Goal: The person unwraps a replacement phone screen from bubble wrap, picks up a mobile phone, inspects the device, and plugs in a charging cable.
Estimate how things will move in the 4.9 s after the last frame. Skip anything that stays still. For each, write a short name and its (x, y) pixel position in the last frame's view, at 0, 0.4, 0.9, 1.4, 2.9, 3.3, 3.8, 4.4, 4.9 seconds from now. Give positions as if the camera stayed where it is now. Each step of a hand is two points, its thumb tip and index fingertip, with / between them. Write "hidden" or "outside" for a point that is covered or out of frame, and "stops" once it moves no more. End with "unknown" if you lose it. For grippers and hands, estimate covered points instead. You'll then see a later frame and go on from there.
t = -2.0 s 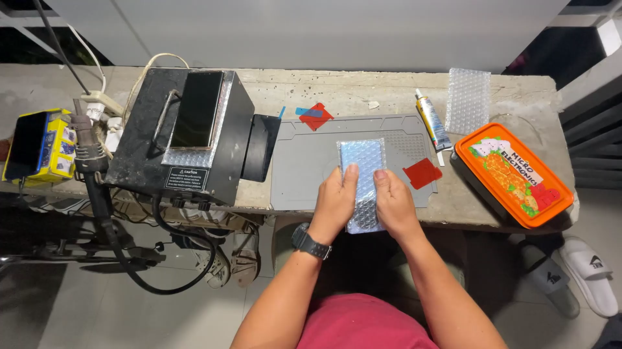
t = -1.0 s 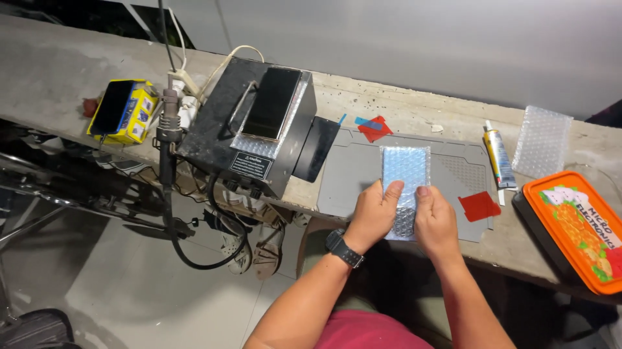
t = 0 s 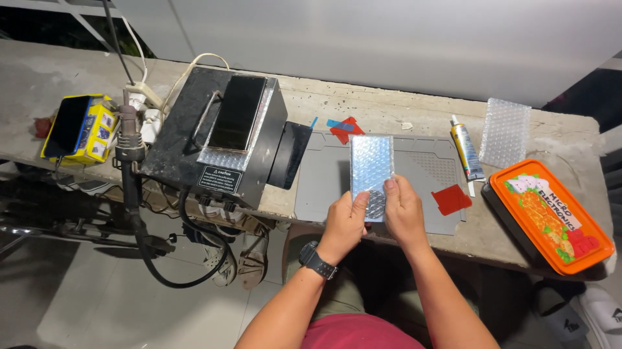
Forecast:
bubble wrap pouch with light blue phone body: (372, 178) (335, 192) (295, 237) (279, 228) (305, 206) (318, 207) (308, 204) (304, 182) (310, 178)
replacement phone screen: (290, 155) (290, 155) (288, 155) (294, 156) (356, 196) (364, 199) (376, 199) (376, 249) (374, 243)
left hand: (365, 190)/(363, 213) (337, 183)/(334, 177) (277, 213)/(318, 217) (261, 207)/(297, 208) (289, 185)/(323, 176) (305, 186)/(337, 176) (283, 185)/(333, 171) (300, 160)/(311, 155) (308, 159)/(320, 148)
right hand: (391, 181)/(383, 185) (348, 204)/(345, 194) (289, 152)/(307, 121) (298, 144)/(325, 140) (376, 222)/(373, 222) (364, 234)/(380, 201) (374, 229)/(386, 194) (390, 281)/(384, 244) (386, 273)/(381, 239)

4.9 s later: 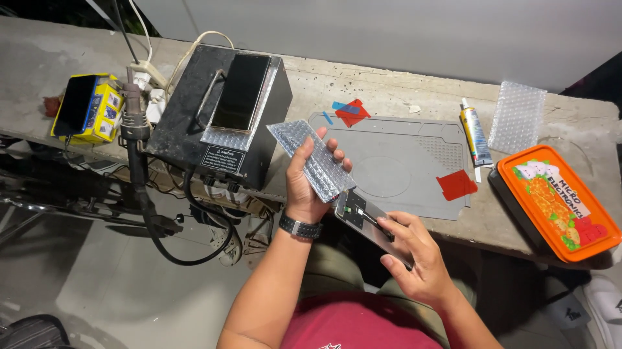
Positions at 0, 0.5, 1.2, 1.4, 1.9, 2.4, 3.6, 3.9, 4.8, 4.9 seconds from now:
bubble wrap pouch with light blue phone body: (312, 160) (310, 160) (328, 170) (328, 170) (320, 168) (325, 162) (335, 151) (334, 154) (324, 150) (325, 151)
replacement phone screen: (374, 226) (373, 222) (362, 211) (359, 207) (363, 211) (380, 232) (396, 228) (394, 228) (391, 231) (384, 232)
left hand: (310, 140)/(323, 130) (301, 139)/(319, 129) (324, 155)/(334, 135) (325, 156)/(334, 136) (315, 152)/(327, 132) (312, 138)/(329, 131) (328, 140)/(343, 120) (331, 136)/(341, 128) (301, 126)/(323, 133) (298, 125)/(335, 136)
right hand: (384, 255)/(381, 222) (376, 246)/(379, 215) (364, 242)/(374, 205) (363, 239)/(369, 210) (371, 248)/(372, 215) (387, 266)/(382, 223) (403, 265)/(404, 226) (401, 267)/(401, 228) (401, 270)/(395, 232) (395, 271)/(388, 234)

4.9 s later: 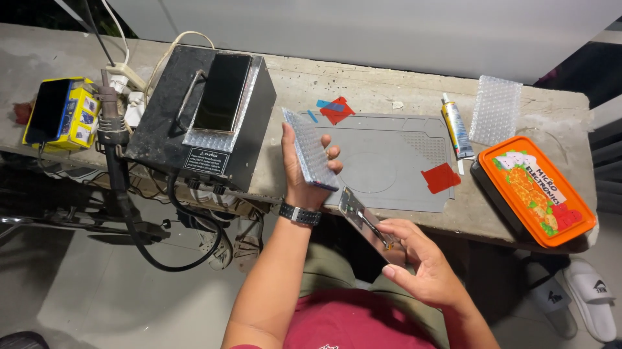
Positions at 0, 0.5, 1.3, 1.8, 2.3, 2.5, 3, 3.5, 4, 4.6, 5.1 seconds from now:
bubble wrap pouch with light blue phone body: (311, 150) (312, 150) (304, 149) (319, 156) (328, 171) (333, 170) (340, 170) (347, 165) (343, 166) (338, 168) (332, 157)
replacement phone screen: (373, 229) (359, 228) (360, 221) (357, 208) (335, 191) (335, 175) hidden hidden hidden hidden hidden
empty bubble wrap sleeve: (496, 111) (496, 111) (496, 111) (496, 111) (496, 111) (496, 111) (496, 111) (496, 111) (496, 111) (483, 107) (497, 68)
left hand: (283, 125)/(321, 135) (297, 129)/(311, 130) (295, 132)/(304, 124) (319, 141)/(332, 128) (312, 141)/(347, 141) (325, 153)/(354, 154) (347, 168)/(356, 146) (348, 173)/(350, 158) (345, 168)/(330, 152) (330, 171)/(313, 153) (324, 170)/(320, 156)
right hand: (385, 266)/(377, 230) (370, 267)/(365, 228) (370, 257)/(366, 221) (358, 238)/(364, 203) (351, 227)/(363, 193) (348, 216)/(367, 186) (370, 198)/(365, 183) (361, 194)/(360, 193) (373, 185)/(375, 177) (465, 112)/(511, 91) (497, 81)/(506, 73)

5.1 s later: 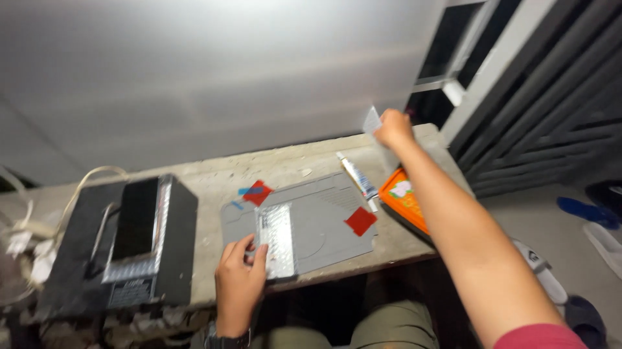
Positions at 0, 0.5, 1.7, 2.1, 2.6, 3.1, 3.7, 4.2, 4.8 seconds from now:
empty bubble wrap sleeve: (373, 121) (316, 204) (307, 205) stops
blue smartphone: outside outside outside outside outside outside outside (233, 278) (295, 247)
left hand: (263, 249)/(256, 237) (214, 274)/(218, 258) outside outside outside outside outside (257, 311)/(210, 270) (314, 277)/(270, 229)
right hand: (377, 130)/(380, 123) (318, 195)/(326, 178) unknown

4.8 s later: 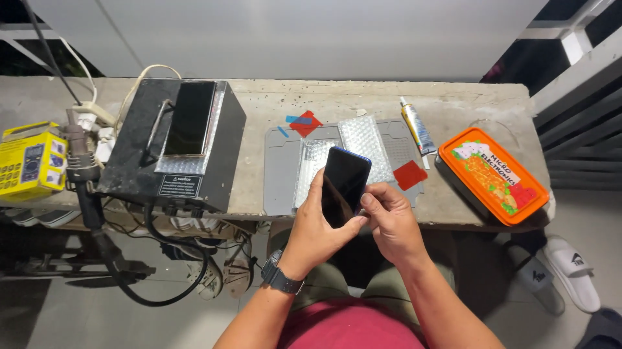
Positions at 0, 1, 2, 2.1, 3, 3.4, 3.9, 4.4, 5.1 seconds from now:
blue smartphone: (344, 187) (324, 177) (306, 181) (306, 181) (302, 177) (300, 178) (300, 177) (302, 176) (309, 180)
left hand: (361, 219)/(324, 162) (335, 212)/(289, 152) (334, 206)/(269, 162) (334, 206)/(269, 162) (323, 202)/(264, 159) (321, 204)/(261, 159) (320, 205)/(262, 158) (322, 207)/(267, 159) (278, 182)/(293, 160)
right hand: (366, 194)/(362, 191) (349, 170)/(342, 166) (343, 186)/(343, 177) (341, 186)/(342, 176) (331, 188)/(328, 175) (330, 190)/(326, 176) (329, 190)/(325, 177) (329, 190)/(326, 177) (334, 186)/(326, 175)

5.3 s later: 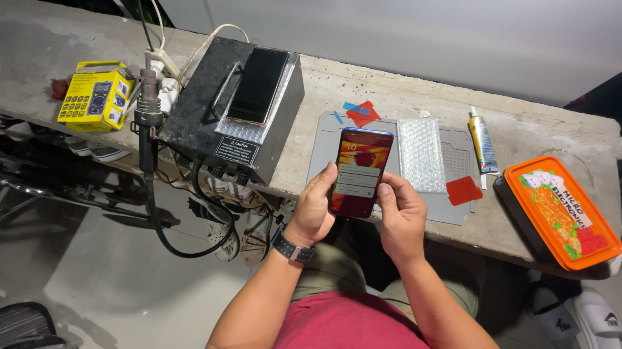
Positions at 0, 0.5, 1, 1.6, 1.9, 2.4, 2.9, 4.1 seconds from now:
blue smartphone: (361, 174) (358, 172) (353, 177) (341, 182) (341, 181) (345, 184) (358, 184) (359, 184)
left hand: (334, 162)/(356, 157) (330, 165)/(364, 169) (325, 168)/(360, 170) (308, 166)/(351, 165) (310, 168)/(363, 168) (313, 170)/(354, 171) (328, 169)/(368, 170) (330, 166)/(376, 170)
right hand: (384, 184)/(377, 171) (383, 183)/(375, 170) (380, 185)/(372, 174) (374, 193)/(370, 182) (373, 195)/(371, 190) (376, 196)/(374, 189) (384, 196)/(384, 188) (385, 194)/(385, 189)

